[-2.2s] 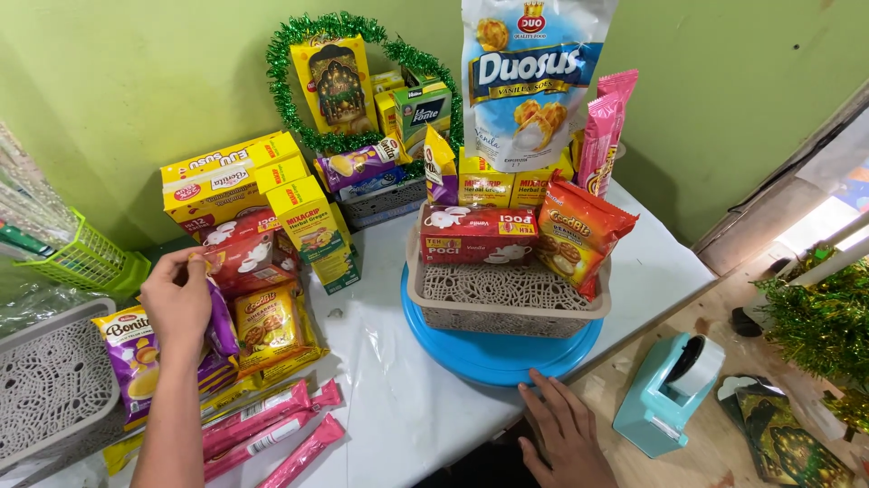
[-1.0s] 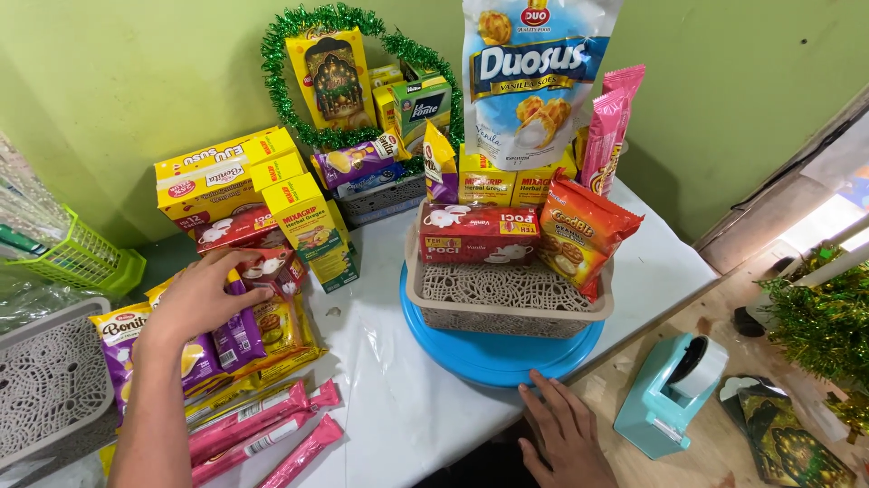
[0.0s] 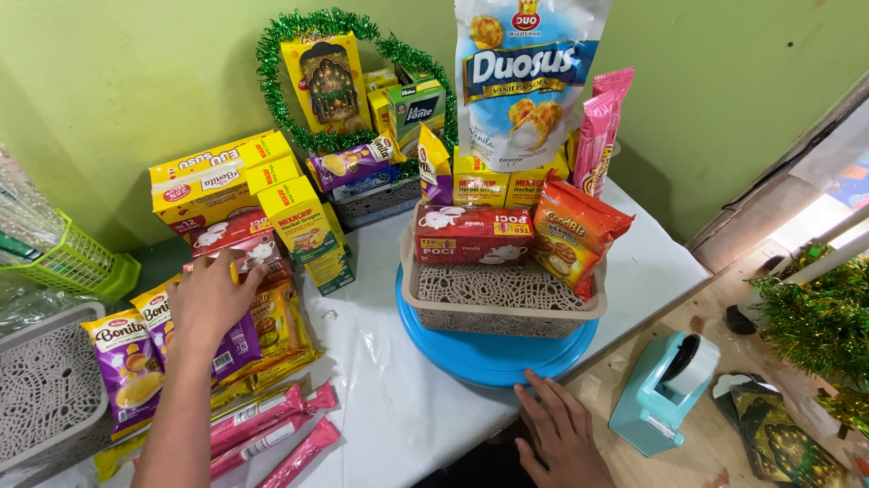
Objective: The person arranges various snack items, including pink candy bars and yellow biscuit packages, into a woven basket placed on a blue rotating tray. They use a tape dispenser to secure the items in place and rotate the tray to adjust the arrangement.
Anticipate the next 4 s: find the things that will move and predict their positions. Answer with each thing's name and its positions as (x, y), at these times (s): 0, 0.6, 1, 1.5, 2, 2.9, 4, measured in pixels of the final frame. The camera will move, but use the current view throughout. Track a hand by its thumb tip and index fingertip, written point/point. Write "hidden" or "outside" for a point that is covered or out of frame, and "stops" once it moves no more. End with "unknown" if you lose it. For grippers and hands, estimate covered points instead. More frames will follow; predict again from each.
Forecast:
blue rotating tray: (494, 350) (494, 350) (494, 350) (494, 350) (494, 347) (490, 353) (476, 342)
beige woven basket of snacks: (502, 285) (502, 285) (502, 285) (502, 285) (502, 285) (513, 266) (516, 272)
left hand: (263, 265)/(241, 257) (172, 219)/(167, 196) (196, 227)/(190, 197) (366, 337)/(356, 315) (490, 399)/(500, 393) (479, 406)/(491, 403) (477, 404)/(486, 406)
right hand: (518, 440)/(518, 389) (517, 438)/(518, 388) (517, 438)/(518, 386) (520, 438)/(519, 387) (518, 432)/(521, 384) (528, 418)/(557, 366) (541, 421)/(577, 367)

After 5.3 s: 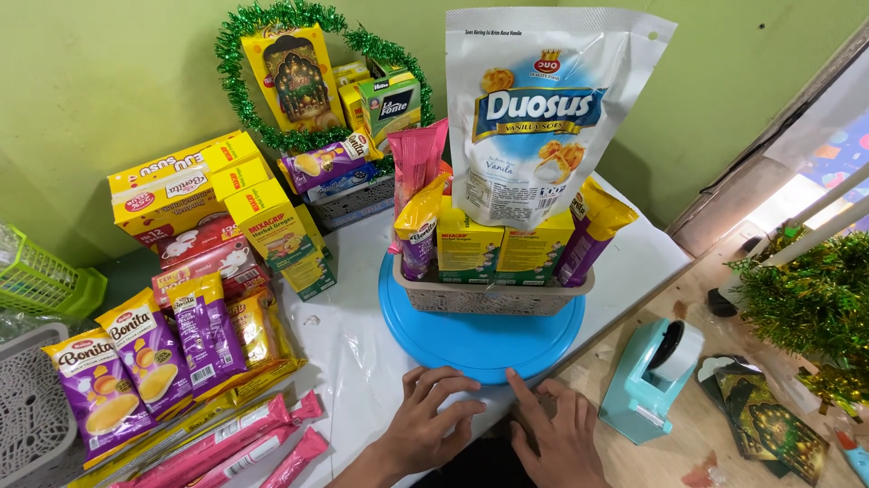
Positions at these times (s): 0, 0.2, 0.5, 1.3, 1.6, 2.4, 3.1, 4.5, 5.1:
blue rotating tray: (482, 336) (483, 338) (476, 337) (476, 337) (476, 337) (476, 337) (476, 337) (475, 355) (482, 354)
beige woven basket of snacks: (493, 271) (494, 273) (491, 274) (491, 274) (491, 274) (491, 274) (491, 274) (473, 262) (491, 275)
left hand: (468, 408)/(479, 409) (468, 410)/(477, 409) (467, 409)/(475, 408) (463, 408)/(471, 407) (463, 408)/(471, 409) (462, 405)/(463, 404) (463, 405)/(472, 406) stops
right hand: (516, 423)/(514, 373) (520, 418)/(536, 362) (513, 407)/(533, 353) (503, 332)/(501, 292) (506, 331)/(506, 294) (463, 346)/(497, 294) (494, 340)/(503, 297) (536, 372)/(540, 340) (521, 379)/(533, 343)

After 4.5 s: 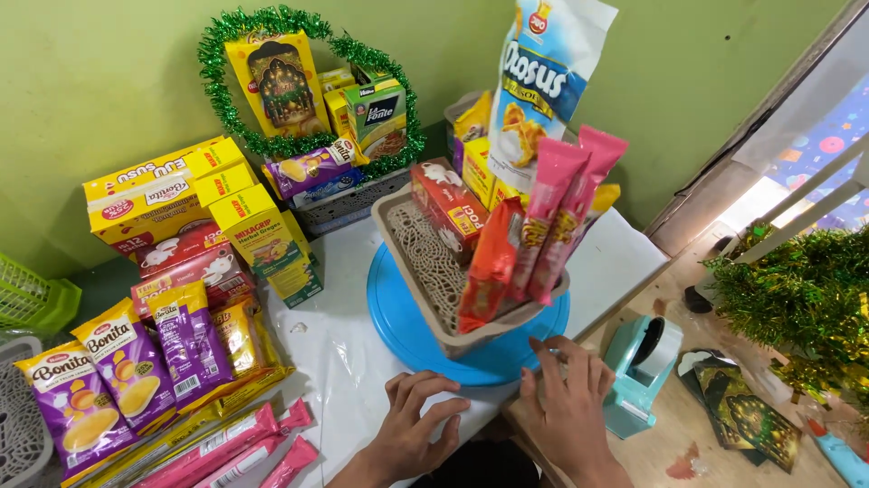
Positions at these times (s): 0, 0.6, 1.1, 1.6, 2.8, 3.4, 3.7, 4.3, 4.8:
beige woven basket of snacks: (464, 266) (482, 278) (471, 284) (484, 283) stops
purple and yellow Bonita packet: (190, 344) (190, 344) (190, 344) (196, 351) (144, 354) (107, 328) (82, 316) (145, 327) (167, 330)
left hand: (457, 414)/(463, 407) (455, 413)/(464, 411) (444, 426)/(454, 430) (195, 307)/(188, 288) (126, 350)/(115, 328) (96, 312)/(97, 294) (53, 294)/(74, 285) (119, 348)/(171, 332) (203, 423)/(183, 340)
right hand: (528, 373)/(531, 341) (513, 381)/(524, 345) (471, 417)/(465, 375) (498, 399)/(509, 369) (493, 407)/(497, 372) stops

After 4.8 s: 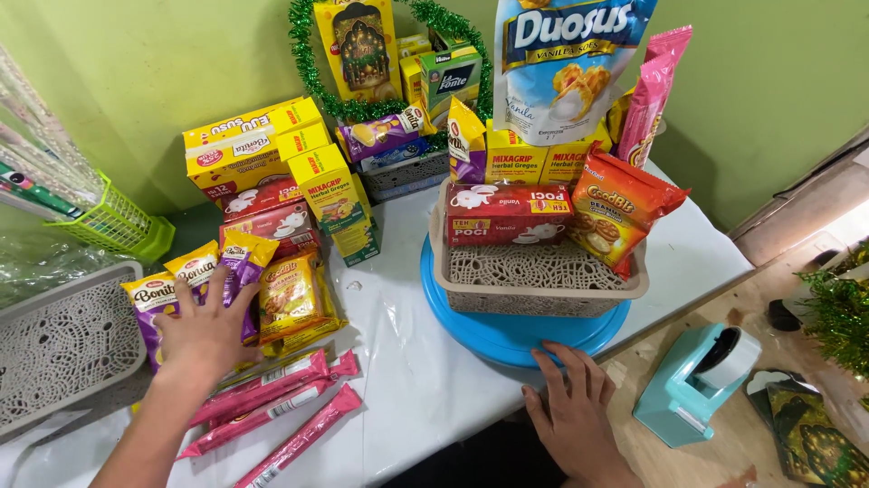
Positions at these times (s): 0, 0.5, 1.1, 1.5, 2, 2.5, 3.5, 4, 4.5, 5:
purple and yellow Bonita packet: (242, 268) (220, 273) (229, 280) (252, 286) stops
long yellow Ahh snack bar: (238, 373) (238, 373) (238, 373) (238, 373) (208, 380) (268, 334) (472, 181) (482, 182) stops
left hand: (264, 356)/(253, 281) (224, 321)/(232, 272) (225, 334)/(244, 275) (189, 359)/(159, 328) (160, 428)/(134, 400) unknown
right hand: (527, 391)/(534, 355) (526, 393)/(533, 355) (526, 392)/(532, 355) (526, 393)/(531, 355) (527, 390)/(533, 353) (527, 392)/(536, 354) (590, 292)/(599, 249) (595, 293)/(600, 254) (601, 295)/(603, 254) (717, 313)/(723, 265)

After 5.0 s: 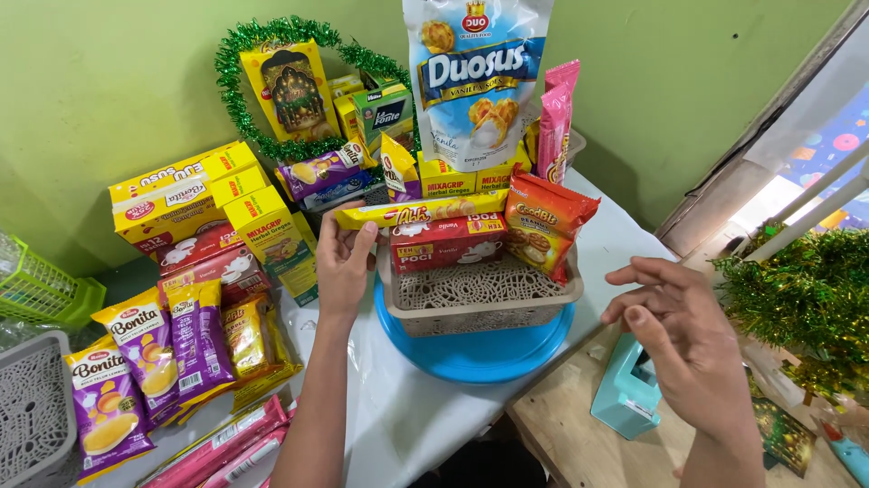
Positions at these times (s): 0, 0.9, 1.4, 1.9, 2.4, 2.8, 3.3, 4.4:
strip of clear tape: hidden hidden hidden hidden (650, 410) (644, 436) (620, 439) (628, 443)
left hand: (369, 226)/(362, 210) (368, 225)/(364, 216) (282, 261)/(295, 251) (619, 444)/(601, 385) (639, 433)/(616, 359) (646, 429)/(616, 357) (613, 410)/(605, 415) (646, 420)/(641, 432)
right hand: (634, 308)/(634, 265) (675, 328)/(676, 275) (752, 368)/(748, 347) (666, 394)/(683, 389) (663, 397)/(706, 402) (648, 447)/(689, 444) (633, 445)/(672, 442) (627, 445)/(645, 398)

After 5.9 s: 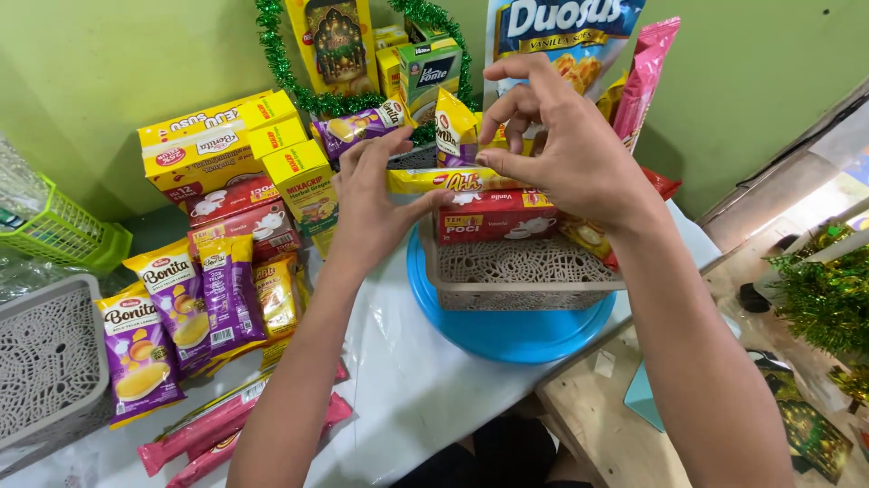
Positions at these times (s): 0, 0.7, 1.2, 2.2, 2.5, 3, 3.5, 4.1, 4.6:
strip of clear tape: (481, 159) (479, 162) (483, 168) (484, 171) (484, 175) (482, 177) (482, 180) (492, 184) (503, 180)
left hand: (449, 198)/(412, 128) (451, 183)/(416, 135) (453, 182)/(418, 136) (450, 185)/(416, 138) (449, 185)/(414, 137) (447, 182)/(462, 123) (446, 186)/(463, 123) (456, 182)/(441, 158) (451, 179)/(452, 170)
right hand: (479, 159)/(482, 83) (486, 160)/(486, 78) (484, 171)/(485, 89) (482, 171)/(479, 137) (477, 174)/(480, 152) (476, 174)/(481, 156) (480, 185)/(483, 169) (495, 195)/(497, 184) (508, 176)/(515, 161)

